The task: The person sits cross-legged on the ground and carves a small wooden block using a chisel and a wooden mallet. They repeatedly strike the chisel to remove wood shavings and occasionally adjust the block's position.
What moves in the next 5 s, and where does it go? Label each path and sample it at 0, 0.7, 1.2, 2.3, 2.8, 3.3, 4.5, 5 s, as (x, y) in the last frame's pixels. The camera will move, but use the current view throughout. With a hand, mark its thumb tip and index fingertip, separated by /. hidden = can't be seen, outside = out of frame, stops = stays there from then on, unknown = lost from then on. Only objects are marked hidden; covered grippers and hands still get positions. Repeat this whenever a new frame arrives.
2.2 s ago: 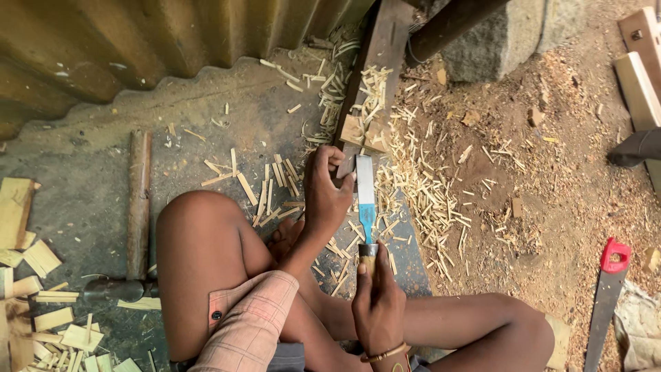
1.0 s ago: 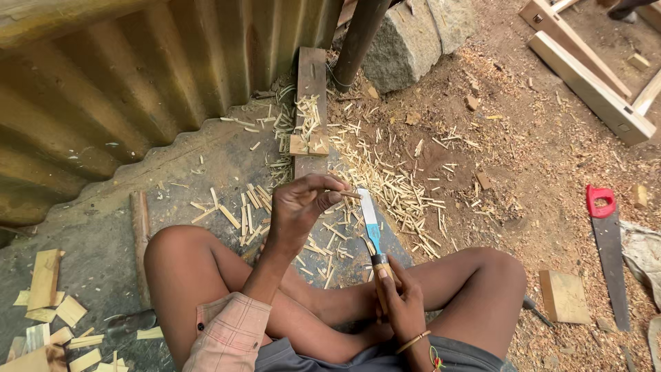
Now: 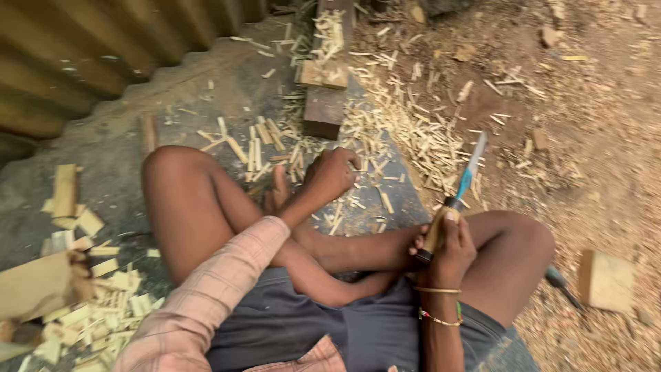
blue-bladed chisel with wooden handle: (458, 196) (431, 194) (427, 202) (400, 129) (360, 64) (340, 59) (341, 44) (340, 52)
thin wooden peg: hidden hidden (274, 138) (335, 112) (336, 109) (336, 113) (331, 108) (329, 109)
left hand: (355, 176)/(353, 167) (249, 162)/(236, 157) (269, 139)/(273, 126) (331, 119)/(333, 110) (330, 114)/(331, 107) (332, 114)/(332, 105) (328, 110)/(329, 98) (323, 112)/(327, 100)
right hand: (449, 213)/(439, 212) (424, 214)/(418, 211) (422, 225)/(415, 221) (385, 168)/(411, 116) (345, 52)/(365, 39) (324, 46)/(345, 33) (331, 26)/(350, 17) (320, 51)/(330, 33)

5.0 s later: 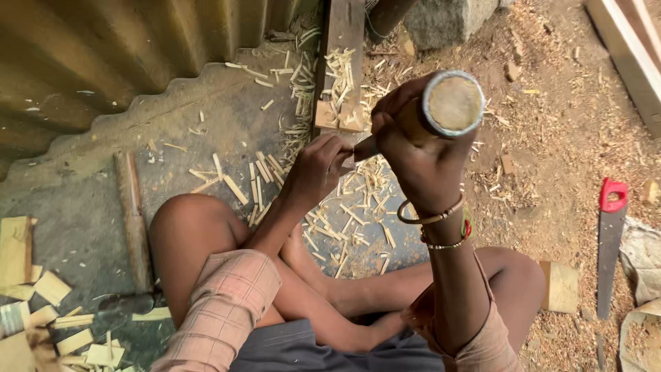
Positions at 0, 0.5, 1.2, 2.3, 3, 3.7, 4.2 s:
blue-bladed chisel with wooden handle: (403, 131) (418, 149) (420, 139) (394, 135) (401, 204) (380, 244) (382, 238)
thin wooden peg: (349, 158) (370, 163) (359, 154) (348, 157) (348, 160) (347, 151) (343, 148)
left hand: (342, 159)/(348, 149) (365, 160)/(367, 153) (354, 152)/(359, 144) (345, 156)/(347, 149) (341, 164)/(341, 156) (342, 165)/(338, 162) (339, 166)/(332, 155)
right hand: (377, 126)/(395, 113) (386, 141)/(403, 128) (397, 131)/(419, 119) (382, 123)/(395, 115) (388, 223)/(409, 200) (408, 275)/(381, 252) (383, 280)/(399, 239)

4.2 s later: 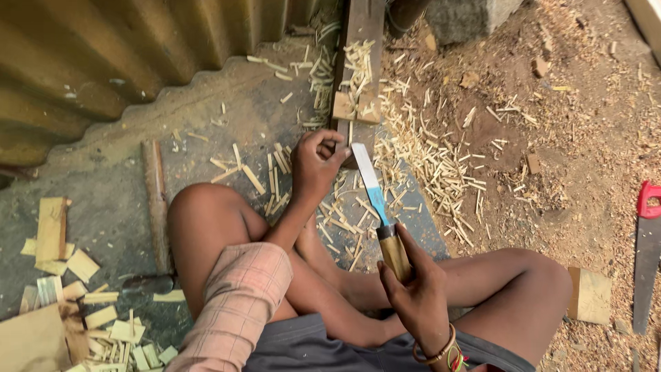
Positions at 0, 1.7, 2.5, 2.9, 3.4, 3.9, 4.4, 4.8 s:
blue-bladed chisel with wooden handle: (384, 222) (365, 215) (380, 201) (384, 212) (375, 211) (364, 187) (391, 206) (400, 224)
left hand: (345, 152)/(339, 140) (333, 143)/(326, 143) (342, 151)/(338, 138) (344, 146)/(329, 145) (342, 145)/(327, 140) (341, 144)/(323, 132) (342, 148)/(342, 138) (343, 146)/(349, 137)
right hand: (384, 263)/(402, 223) (374, 256)/(376, 217) (379, 233)/(393, 203) (387, 244)/(397, 211) (378, 244)/(383, 208) (364, 229)/(373, 194) (390, 240)/(406, 211) (401, 258)/(415, 227)

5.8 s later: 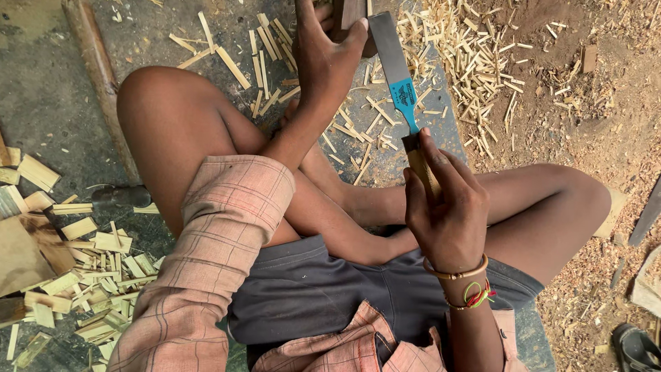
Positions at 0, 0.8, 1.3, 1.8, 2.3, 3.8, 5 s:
blue-bladed chisel with wooden handle: (412, 127) (381, 104) (416, 120) (407, 125) (404, 121) (425, 174) (401, 139)
thin wooden peg: (370, 9) (353, 14) (361, 9) outside outside (361, 31) (428, 105)
left hand: (360, 25)/outside (349, 37)/outside (365, 35)/(360, 11) (360, 26)/(352, 14) (353, 25)/(347, 11) (348, 43)/(342, 37) (410, 118)/(410, 106)
right hand: (411, 174)/(424, 131) (380, 147)/(402, 107) (411, 164)/(436, 127) (405, 169)/(427, 130) (402, 167)/(421, 129) (420, 207)/(443, 175) (396, 174)/(414, 140)

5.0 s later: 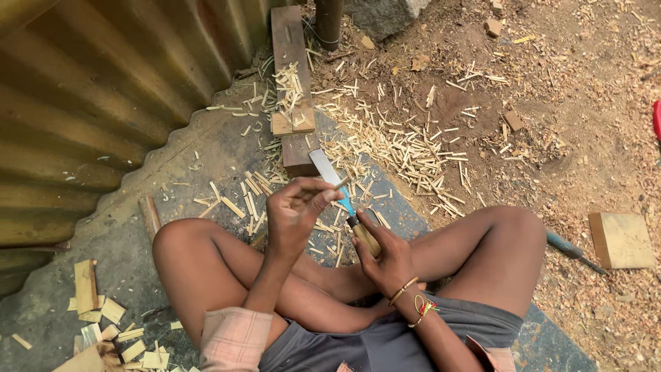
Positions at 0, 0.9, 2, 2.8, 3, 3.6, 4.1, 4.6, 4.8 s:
thin wooden peg: (342, 184) (382, 158) hidden hidden hidden hidden hidden hidden hidden
thin wooden peg: hidden hidden hidden hidden hidden (263, 173) (280, 178) (285, 171) (285, 161)
left hand: (331, 195)/(331, 188) (384, 162)/(385, 155) (225, 203)/(221, 196) (251, 186)/(247, 180) (255, 193)/(246, 182) (266, 186)/(260, 166) (278, 183)/(274, 174) (283, 175)/(282, 166) (281, 166)/(280, 158)

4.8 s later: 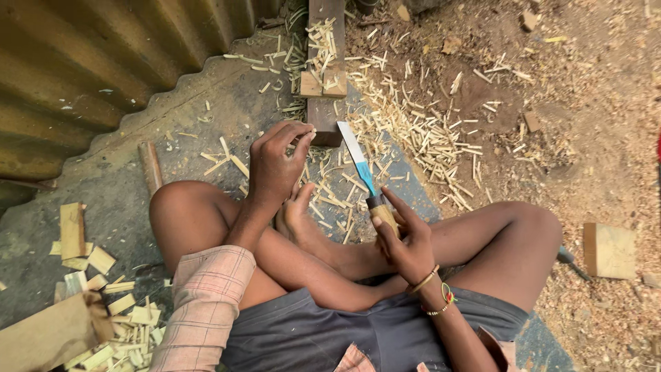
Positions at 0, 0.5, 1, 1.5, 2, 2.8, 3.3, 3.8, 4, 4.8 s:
blue-bladed chisel with wooden handle: (372, 192) (421, 191) (395, 100) (358, 72) (354, 71) (349, 77) (355, 71) (362, 78) (358, 81) (347, 79)
thin wooden peg: (312, 132) (322, 131) (333, 126) (332, 124) (334, 120) (332, 122) (334, 121) (334, 125) (334, 124) hidden
left hand: (307, 137)/(307, 128) (321, 134)/(321, 127) (330, 131)/(329, 125) (330, 128)/(330, 123) (331, 129)/(330, 122) (331, 128)/(331, 117) (328, 128)/(333, 116) (329, 127)/(332, 119) (329, 129)/(331, 120) (322, 122)/(323, 114)
right hand: (380, 222)/(384, 191) (425, 225)/(427, 175) (391, 61)/(408, 48) (341, 15)/(367, 36) (339, 19)/(365, 40) (338, 24)/(361, 45) (344, 23)/(368, 37) (353, 30)/(373, 37) (343, 42)/(365, 38) (320, 50)/(332, 59)

